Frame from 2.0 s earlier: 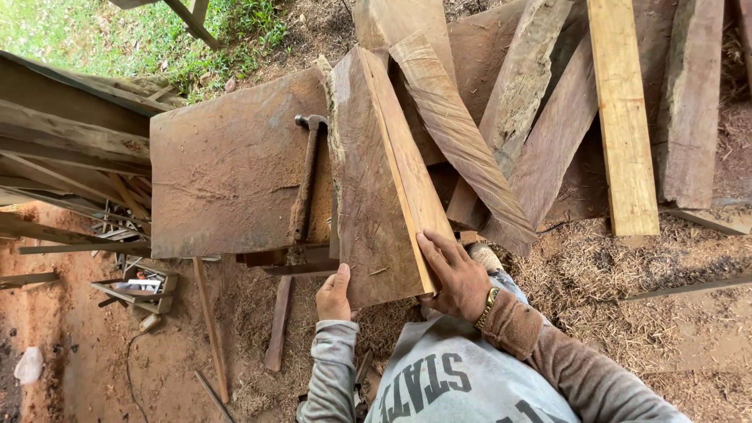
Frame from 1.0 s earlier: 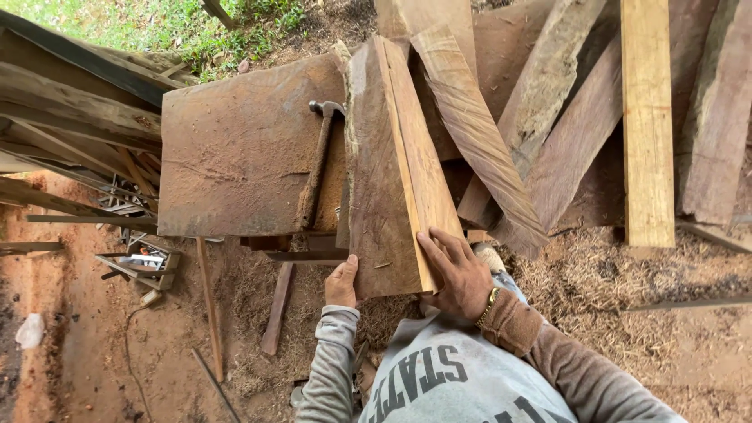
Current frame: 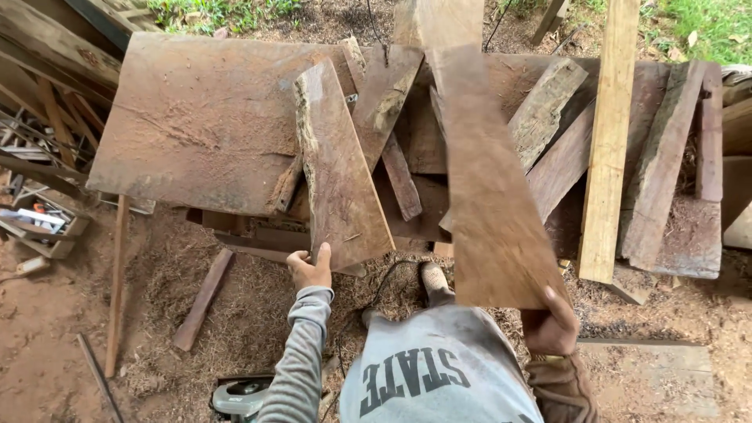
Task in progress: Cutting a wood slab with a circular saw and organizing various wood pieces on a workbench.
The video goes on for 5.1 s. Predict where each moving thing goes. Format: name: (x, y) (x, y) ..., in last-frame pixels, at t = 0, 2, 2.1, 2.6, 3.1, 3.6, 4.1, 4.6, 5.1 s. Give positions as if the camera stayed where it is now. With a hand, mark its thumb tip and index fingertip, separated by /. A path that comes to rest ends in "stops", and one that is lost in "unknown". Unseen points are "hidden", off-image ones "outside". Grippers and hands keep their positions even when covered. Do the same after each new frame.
flat reddish slab with one bark edge: (340, 170) (351, 161) (351, 161) (375, 173) (334, 207) (234, 158) stops
long smooth tapered orange-brown board: (491, 182) (584, 174) stops
tapered plank with diagonal saw marks: (495, 150) (495, 150) (495, 150) (495, 150) (502, 194) (497, 179) (492, 169) (528, 156) (539, 175)
short tapered offcut with pale patch: (383, 103) (383, 103) (383, 103) (383, 103) (383, 103) (383, 103) (372, 162) (162, 182) (172, 149)
right hand: (541, 286)/(535, 255) (523, 305)/(513, 297) (531, 298)/(511, 288) (520, 318)/(522, 308) (540, 292)/(547, 287) (509, 275)/(546, 240) (515, 257)/(550, 239) (517, 263)/(545, 269) (478, 232)/(510, 209)

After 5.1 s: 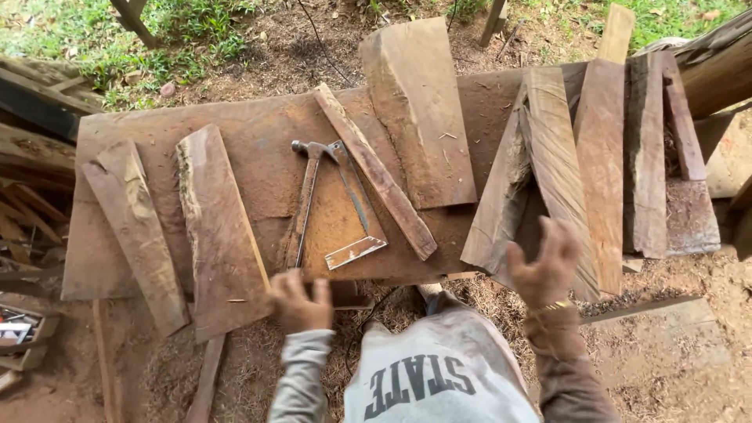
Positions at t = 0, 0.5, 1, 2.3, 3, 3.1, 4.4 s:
narrow reddish wood strip: (375, 170) (375, 170) (389, 128) (401, 121) stops
wide thick tan slab with bark side: (419, 114) (432, 128) (443, 107) (432, 107) (416, 102) (425, 111) (378, 134)
left hand: (318, 282)/(293, 273) (380, 332)/(369, 320) (402, 247)/(373, 229) (448, 202)/(404, 164) (400, 217)/(406, 198) (413, 214)/(409, 190) (367, 210)/(369, 211)
right hand: (509, 243)/(543, 219) (421, 212)/(474, 178) (440, 197)/(458, 185) (442, 176)/(440, 183) (416, 204)/(441, 189) (423, 207)/(444, 193) (392, 244)/(388, 212)

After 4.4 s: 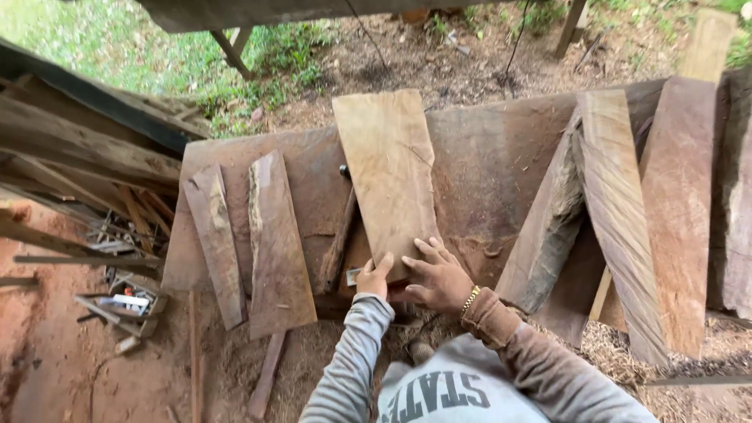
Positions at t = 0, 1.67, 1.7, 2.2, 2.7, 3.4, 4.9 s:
wide thick tan slab with bark side: (390, 179) (368, 239) (363, 245) (384, 260) (384, 257) (392, 256) (425, 243)
left hand: (386, 252)/(391, 251) (384, 315)/(401, 327) (379, 320)/(401, 333) unknown
right hand: (411, 290)/(406, 256) (417, 310)/(413, 294) (418, 305)/(417, 287) (426, 216)/(414, 228) (428, 235)/(414, 230) (435, 245)/(424, 254) (456, 262)/(458, 251)

